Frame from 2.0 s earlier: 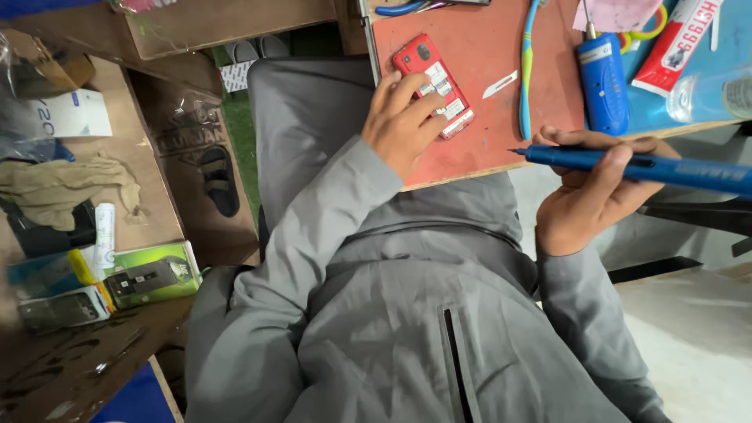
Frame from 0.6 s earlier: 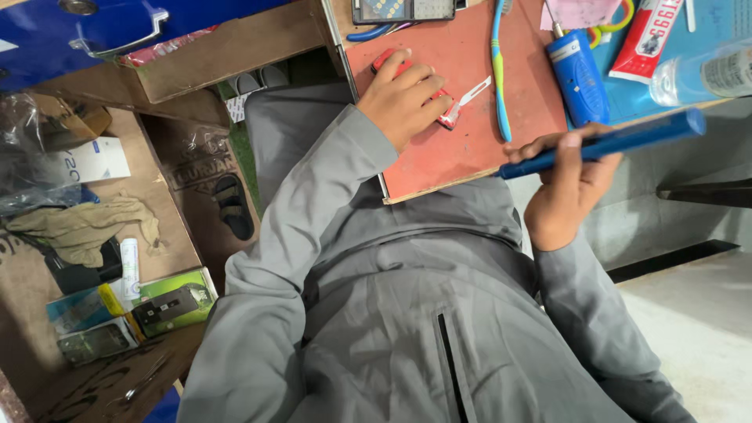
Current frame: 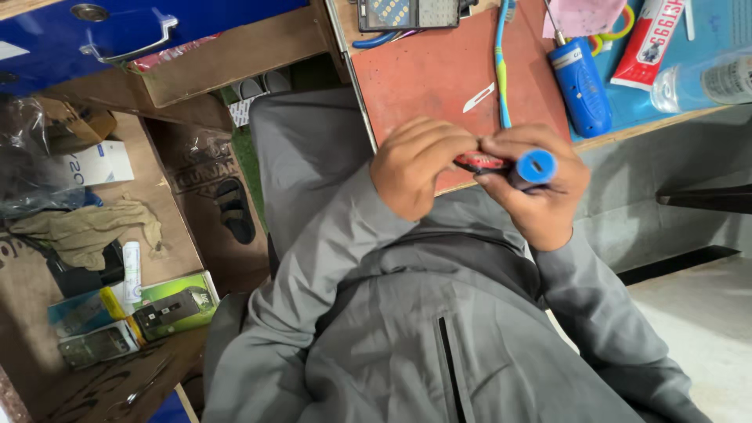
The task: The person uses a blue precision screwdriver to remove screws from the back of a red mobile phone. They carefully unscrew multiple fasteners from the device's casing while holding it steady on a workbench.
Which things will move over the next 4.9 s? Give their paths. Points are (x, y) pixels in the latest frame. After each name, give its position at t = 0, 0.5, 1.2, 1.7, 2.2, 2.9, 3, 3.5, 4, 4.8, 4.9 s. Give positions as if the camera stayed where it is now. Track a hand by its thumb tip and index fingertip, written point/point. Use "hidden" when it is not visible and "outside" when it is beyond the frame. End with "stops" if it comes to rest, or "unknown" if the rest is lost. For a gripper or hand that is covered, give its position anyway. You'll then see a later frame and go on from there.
red mobile phone: (470, 160) (470, 201) (424, 225) (406, 178) (431, 142) (426, 138) (427, 138) (425, 138) (420, 147) (410, 147) (410, 147)
blue precision screwdriver: (531, 170) (542, 238) (493, 282) (518, 187) (474, 139) (472, 133) (473, 132) (524, 143) (534, 151) (506, 206) (506, 204)
left hand: (450, 159)/(468, 137) (469, 208)/(471, 184) (427, 240)/(436, 216) (403, 193)/(414, 174) (405, 161)/(421, 142) (450, 179)/(408, 134) (444, 178)/(404, 139) (408, 173)/(401, 130) (383, 159)/(404, 116) (461, 204)/(462, 196) (461, 203)/(463, 199)
right hand: (479, 174)/(495, 145) (475, 211)/(489, 184) (445, 247)/(455, 232) (482, 192)/(496, 187) (471, 151)/(482, 149) (467, 147)/(475, 137) (469, 145)/(478, 135) (502, 130)/(501, 134) (511, 139)/(511, 136) (477, 206)/(477, 205) (480, 205)/(480, 206)

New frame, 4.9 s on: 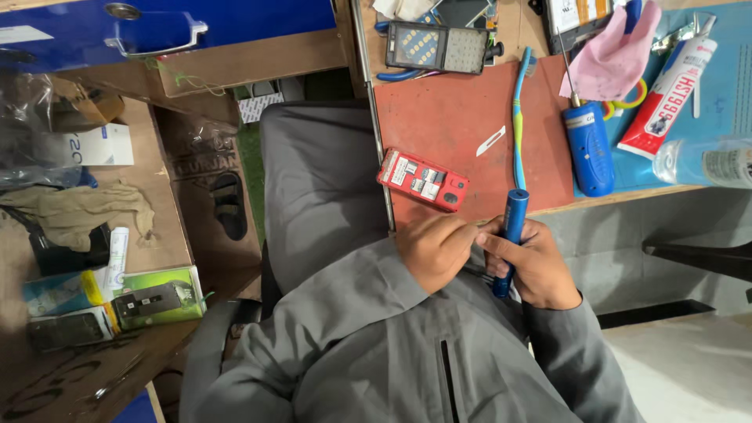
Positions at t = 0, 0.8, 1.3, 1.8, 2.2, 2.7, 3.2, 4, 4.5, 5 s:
blue precision screwdriver: (509, 242) (635, 236) (633, 242) (632, 243) (634, 246) (632, 257) (631, 254) (634, 266) (630, 262) (625, 250)
left hand: (466, 237)/(469, 233) (471, 229)/(479, 229) (472, 236)/(481, 236) (470, 237)/(480, 236) (472, 238)/(480, 237) (474, 239)/(484, 241) (477, 238)/(486, 240) (482, 238)/(491, 239) (489, 249)/(494, 252) (488, 252)/(492, 257)
right hand: (484, 240)/(483, 240) (664, 242)/(640, 236) (664, 255)/(642, 246) (665, 258)/(646, 247) (663, 266)/(646, 254) (657, 275)/(645, 263) (657, 276)/(647, 261) (639, 270)/(640, 256) (589, 259)/(628, 250) (604, 248)/(630, 236)

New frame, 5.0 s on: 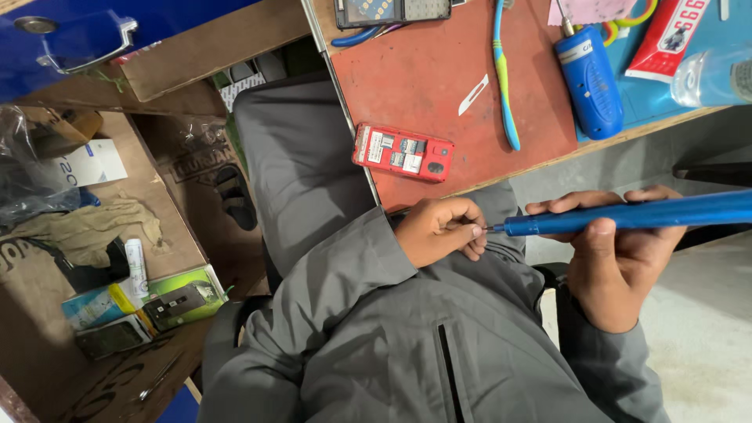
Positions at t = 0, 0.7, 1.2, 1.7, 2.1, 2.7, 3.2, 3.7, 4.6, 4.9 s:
blue precision screwdriver: (623, 217) (625, 215) (626, 188) (558, 186) (539, 195) (515, 189) (522, 190) (518, 203) (505, 213) (471, 232)
left hand: (478, 228)/(484, 233) (476, 230)/(482, 232) (450, 203)/(453, 195) (423, 181)/(434, 164) (424, 181)/(432, 164) (425, 178)/(432, 161) (424, 177)/(424, 160) (424, 182)/(421, 162) (424, 182)/(427, 161) (427, 180)/(431, 161)
right hand: (597, 217)/(629, 200) (603, 214)/(631, 199) (613, 186)/(653, 170) (512, 183)/(549, 170) (495, 193)/(530, 176) (471, 196)/(500, 174) (476, 181)/(507, 169) (475, 192)/(512, 179) (461, 195)/(497, 186) (436, 206)/(468, 203)

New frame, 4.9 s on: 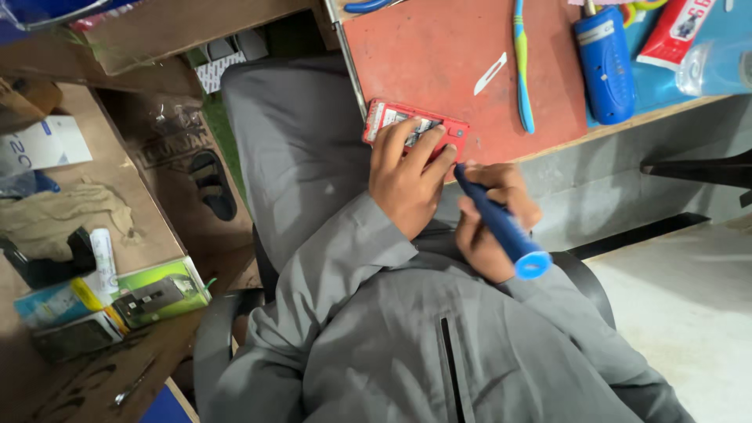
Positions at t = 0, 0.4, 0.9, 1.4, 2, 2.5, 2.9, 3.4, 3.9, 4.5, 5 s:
blue precision screwdriver: (499, 220) (503, 217) (514, 214) (555, 207) (548, 206) (546, 214) (578, 215) (610, 181) (600, 143) (599, 140) (590, 133)
right hand: (462, 193)/(495, 191) (461, 193)/(495, 194) (473, 189)/(509, 189) (514, 185)/(550, 179) (502, 186)/(542, 181) (496, 190)/(537, 185) (539, 202)/(575, 191) (569, 168)/(601, 157) (547, 137)/(587, 117) (542, 137)/(583, 116) (536, 132)/(572, 110)

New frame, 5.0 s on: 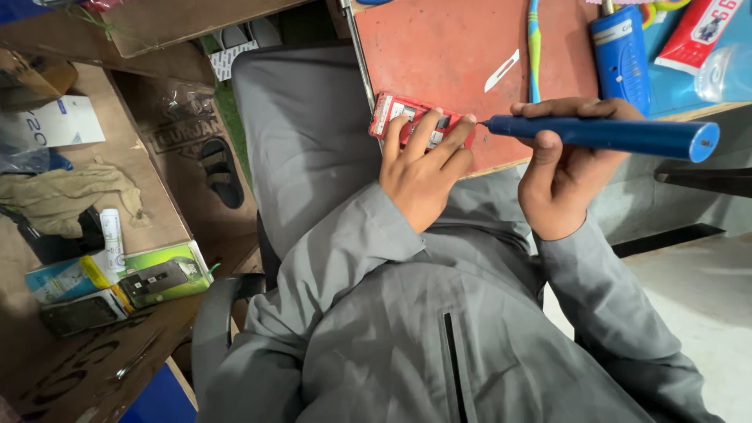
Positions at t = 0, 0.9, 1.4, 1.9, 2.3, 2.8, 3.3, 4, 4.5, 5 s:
red mobile phone: (423, 126) (421, 125) (422, 125) (443, 123) (446, 126) (435, 135) (467, 127) (455, 111) (452, 105) (452, 105)
blue precision screwdriver: (599, 134) (597, 134) (618, 134) (662, 127) (660, 123) (637, 119) (662, 127) (658, 157) (617, 191) (569, 220)
left hand: (452, 160)/(459, 157) (451, 159)/(458, 156) (447, 155)/(465, 137) (467, 141)/(481, 109) (456, 119)/(456, 109) (453, 114)/(449, 116) (487, 166)/(507, 145) (473, 147)/(469, 146) (485, 135)/(494, 108) (478, 127)/(488, 109)
right hand: (543, 131)/(582, 110) (539, 128)/(579, 110) (569, 129)/(618, 106) (653, 121)/(652, 111) (661, 117)/(654, 108) (637, 113)/(630, 105) (682, 130)/(673, 111) (665, 162)/(674, 141) (581, 182)/(608, 173) (538, 205)/(570, 198)

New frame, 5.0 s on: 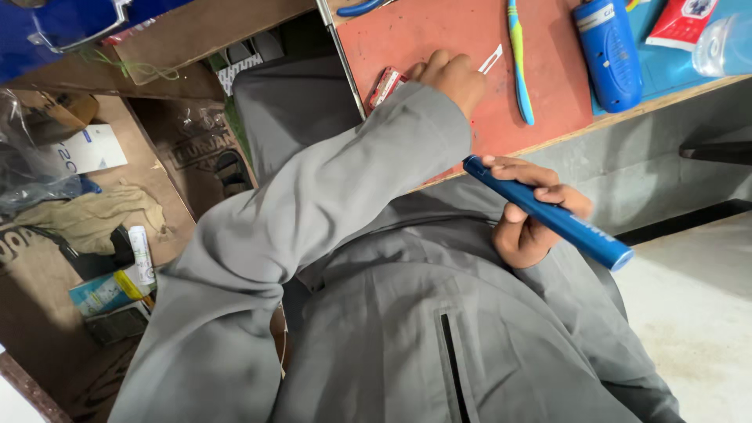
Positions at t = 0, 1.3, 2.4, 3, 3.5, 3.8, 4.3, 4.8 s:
red mobile phone: (388, 90) (388, 90) (388, 90) (388, 90) (388, 90) (423, 106) (380, 104) (377, 98)
blue precision screwdriver: (544, 211) (623, 187) (599, 216) (618, 190) (619, 183) (572, 188) (545, 187) (546, 186)
left hand: (453, 124)/(462, 105) (451, 157)/(466, 149) (449, 173)/(455, 167) (450, 173)/(458, 164) (434, 144)/(454, 115) (437, 141)/(464, 81) (453, 92)/(469, 52) (454, 88)/(471, 48)
right hand: (512, 199)/(543, 188) (623, 196)/(633, 165) (542, 209)/(586, 193) (572, 187)/(606, 169) (574, 179)/(607, 164) (528, 178)/(565, 168) (500, 180)/(539, 164) (499, 181)/(538, 165)

